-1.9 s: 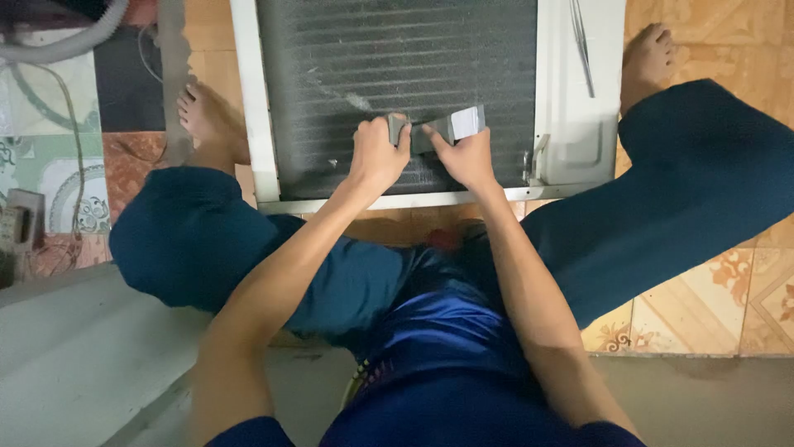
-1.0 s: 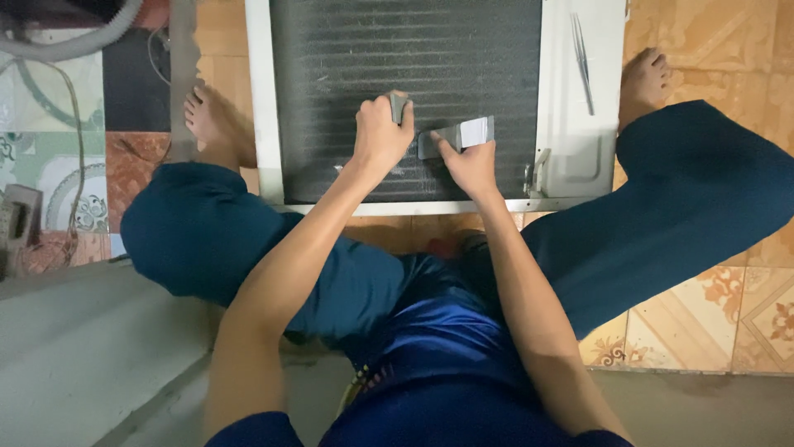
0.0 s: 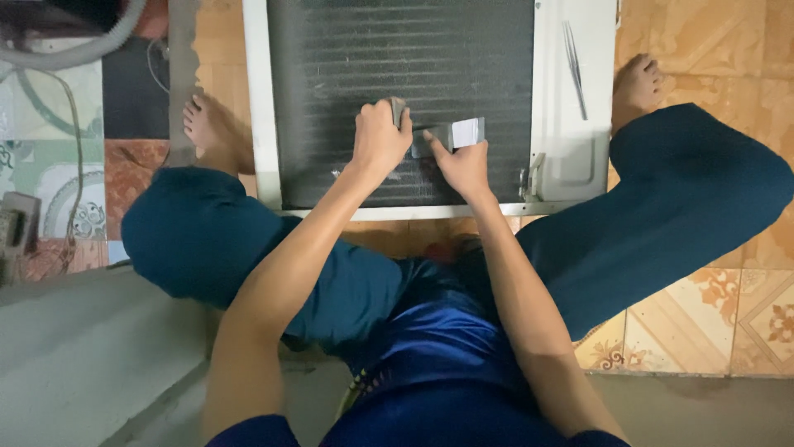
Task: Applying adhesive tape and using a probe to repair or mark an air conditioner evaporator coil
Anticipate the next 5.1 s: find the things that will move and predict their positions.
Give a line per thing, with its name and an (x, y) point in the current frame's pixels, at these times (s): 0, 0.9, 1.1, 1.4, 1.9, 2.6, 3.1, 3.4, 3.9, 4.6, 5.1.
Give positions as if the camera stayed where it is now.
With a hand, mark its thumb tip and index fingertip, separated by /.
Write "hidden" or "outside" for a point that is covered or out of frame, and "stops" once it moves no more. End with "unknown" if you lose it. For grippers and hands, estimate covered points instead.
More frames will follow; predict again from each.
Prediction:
gray metal strip with white label: (449, 138) (439, 127) (440, 131) (445, 141) (453, 143) (448, 146) (449, 152) (447, 155) (446, 155) (438, 147) (449, 146)
plain gray metal strip: (397, 113) (403, 123) (404, 127) (400, 132) stops
left hand: (404, 109)/(400, 117) (411, 132)/(402, 138) (409, 131)/(400, 135) (408, 134)/(398, 138) (407, 137)/(403, 150) (405, 130)/(404, 132) (407, 130)/(406, 138) (407, 129)/(405, 144) (407, 126)/(406, 137) (410, 133)/(402, 144) (408, 132)/(401, 142)
right hand: (433, 141)/(442, 121) (414, 132)/(440, 134) (418, 135)/(436, 141) (424, 143)/(434, 132) (434, 146)/(451, 122) (433, 148)/(440, 135) (426, 143)/(442, 154) (424, 150)/(444, 166) (419, 151)/(441, 165) (420, 141)/(437, 166) (427, 146)/(435, 138)

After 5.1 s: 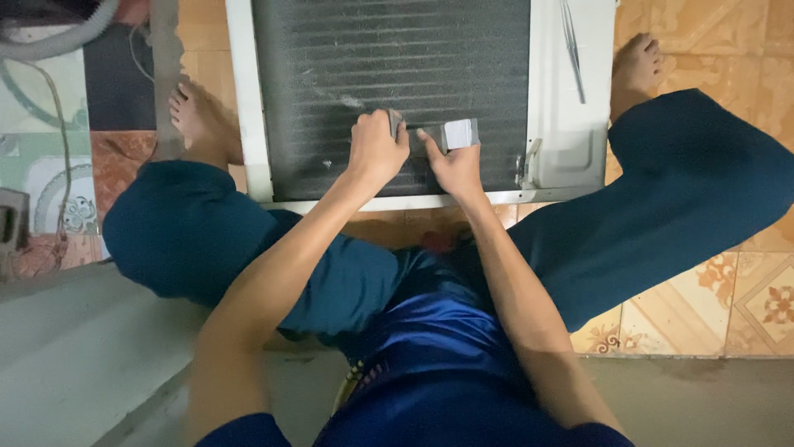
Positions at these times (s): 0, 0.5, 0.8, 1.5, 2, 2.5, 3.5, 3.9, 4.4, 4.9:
gray metal strip with white label: (444, 137) (440, 133) (439, 132) (450, 121) (459, 132) (456, 133) (448, 136) stops
plain gray metal strip: (395, 123) (394, 121) (395, 119) (400, 121) (370, 100) (386, 117) (389, 114) (398, 113) (394, 113) (392, 125)
left hand: (402, 122)/(395, 132) (398, 118)/(398, 127) (398, 114)/(397, 127) (405, 119)/(404, 129) (390, 94)/(383, 96) (394, 108)/(391, 113) (394, 121)/(395, 119) (397, 123)/(394, 126) (397, 120)/(394, 124) (393, 132)/(395, 140)
right hand: (422, 136)/(430, 128) (420, 127)/(438, 153) (417, 126)/(436, 151) (427, 127)/(435, 113) (440, 134)/(455, 120) (435, 137)/(451, 117) (428, 135)/(438, 132) (427, 135)/(436, 137) (423, 138)/(430, 137) (422, 141)/(429, 139)

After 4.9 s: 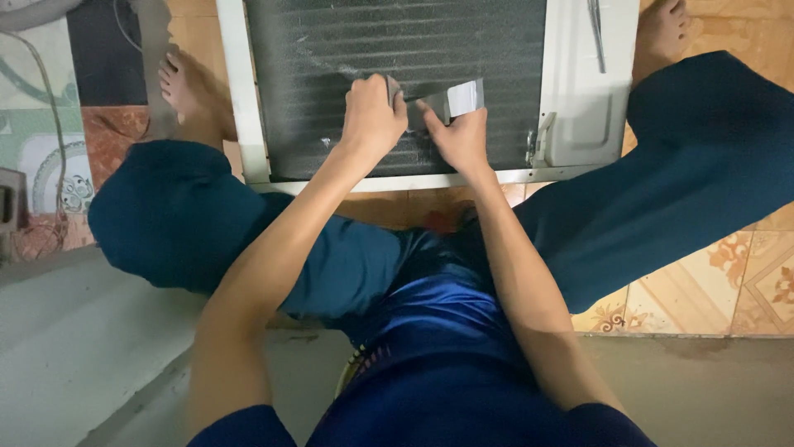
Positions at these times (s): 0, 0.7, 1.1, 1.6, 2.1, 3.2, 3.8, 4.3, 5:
gray metal strip with white label: (448, 104) (441, 109) (442, 107) (449, 114) (435, 114) (443, 98) (444, 98) (442, 97) (452, 96)
right hand: (424, 108)/(432, 106) (417, 109)/(434, 123) (419, 108)/(427, 110) (428, 114)/(433, 107) (417, 115)/(426, 121) (419, 99)/(428, 102) (422, 91)/(436, 121) (421, 86)/(439, 116) (431, 96)/(449, 72)

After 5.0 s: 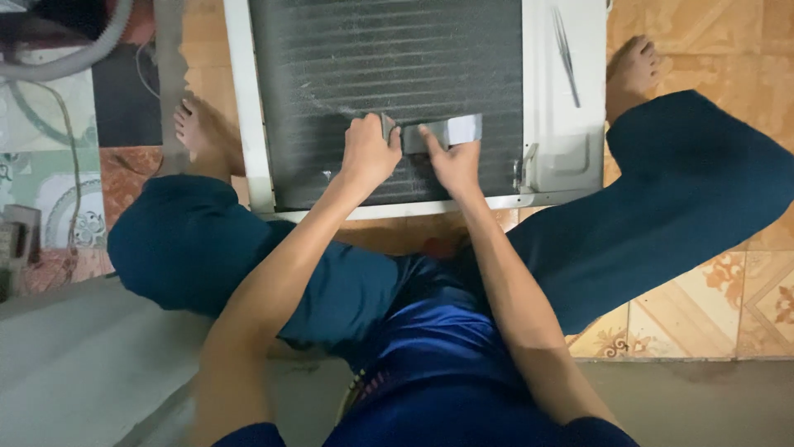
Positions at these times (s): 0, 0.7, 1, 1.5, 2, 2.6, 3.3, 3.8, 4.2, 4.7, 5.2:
gray metal strip with white label: (443, 133) (446, 138) (446, 137) (441, 144) (440, 148) (440, 149) (432, 148) (412, 143) (431, 140) (436, 137) (440, 138)
left hand: (393, 128)/(388, 132) (386, 112)/(386, 125) (389, 114)/(385, 125) (393, 114)/(388, 131) (394, 117)/(392, 132) (393, 129)/(389, 150) (396, 129)/(388, 147) (394, 133)/(386, 142) (392, 129)/(389, 135) (390, 130)/(388, 137) (389, 124)/(390, 126)
right hand: (424, 133)/(439, 112) (427, 140)/(436, 127) (429, 138)/(435, 126) (418, 147)/(427, 143) (417, 149)/(424, 144) (417, 152)/(425, 142) (407, 147)/(428, 161) (402, 154)/(413, 163) (405, 137)/(419, 148) (412, 139)/(426, 114) (419, 137)/(424, 136)

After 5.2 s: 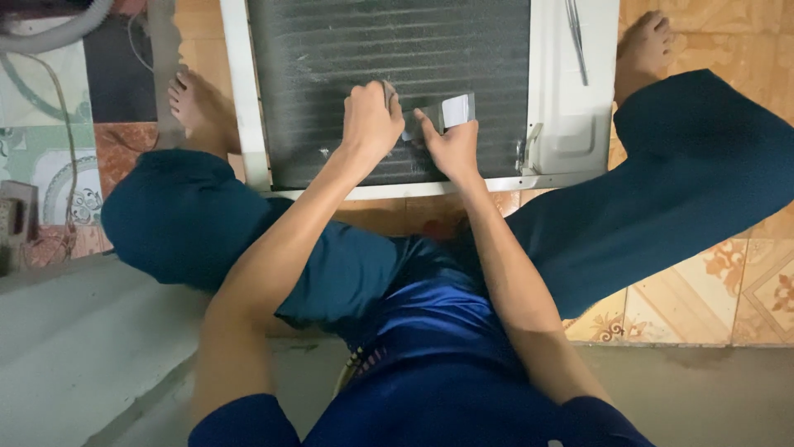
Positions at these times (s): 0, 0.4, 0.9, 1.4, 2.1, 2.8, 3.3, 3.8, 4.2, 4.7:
gray metal strip with white label: (443, 115) (437, 117) (438, 115) (441, 113) (426, 110) (428, 97) (447, 105) (446, 112) (445, 114) (440, 124)
left hand: (391, 101)/(391, 104) (392, 93)/(391, 112) (394, 97)/(391, 114) (394, 94)/(390, 110) (398, 97)/(389, 110) (396, 97)/(389, 110) (397, 103)/(390, 123) (392, 92)/(388, 117) (395, 98)/(394, 111) (395, 99)/(392, 122)
right hand: (421, 115)/(427, 114) (409, 114)/(424, 135) (414, 114)/(422, 118) (416, 112)/(428, 118) (405, 106)/(429, 134) (398, 98)/(421, 109) (425, 104)/(440, 117) (427, 113)/(436, 114) (428, 114)/(433, 110) (416, 122)/(432, 137)

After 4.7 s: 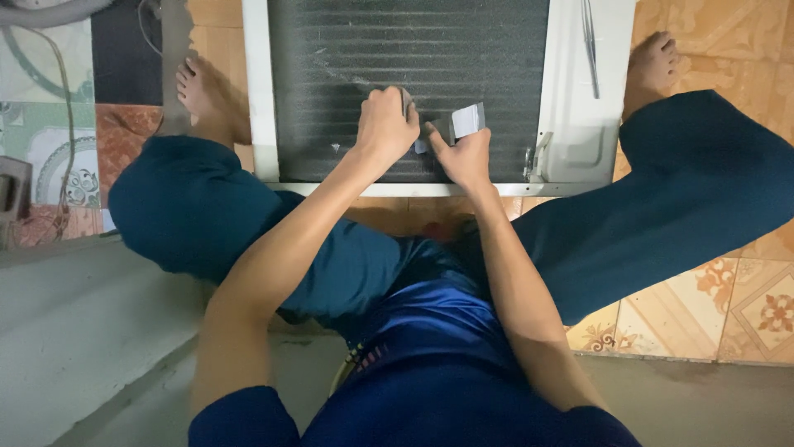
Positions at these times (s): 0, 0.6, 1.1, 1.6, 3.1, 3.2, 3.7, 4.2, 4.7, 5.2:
gray metal strip with white label: (453, 127) (452, 130) (433, 134) (445, 139) (449, 122) (449, 122) (455, 120) (445, 116) (445, 106) (446, 108)
right hand: (429, 123)/(444, 139) (427, 128)/(444, 141) (416, 140)/(433, 157) (425, 133)/(443, 157) (419, 117)/(430, 142) (422, 115)/(430, 132) (434, 117)/(444, 137) (421, 109)/(442, 142) (422, 104)/(441, 132) (425, 103)/(441, 141)

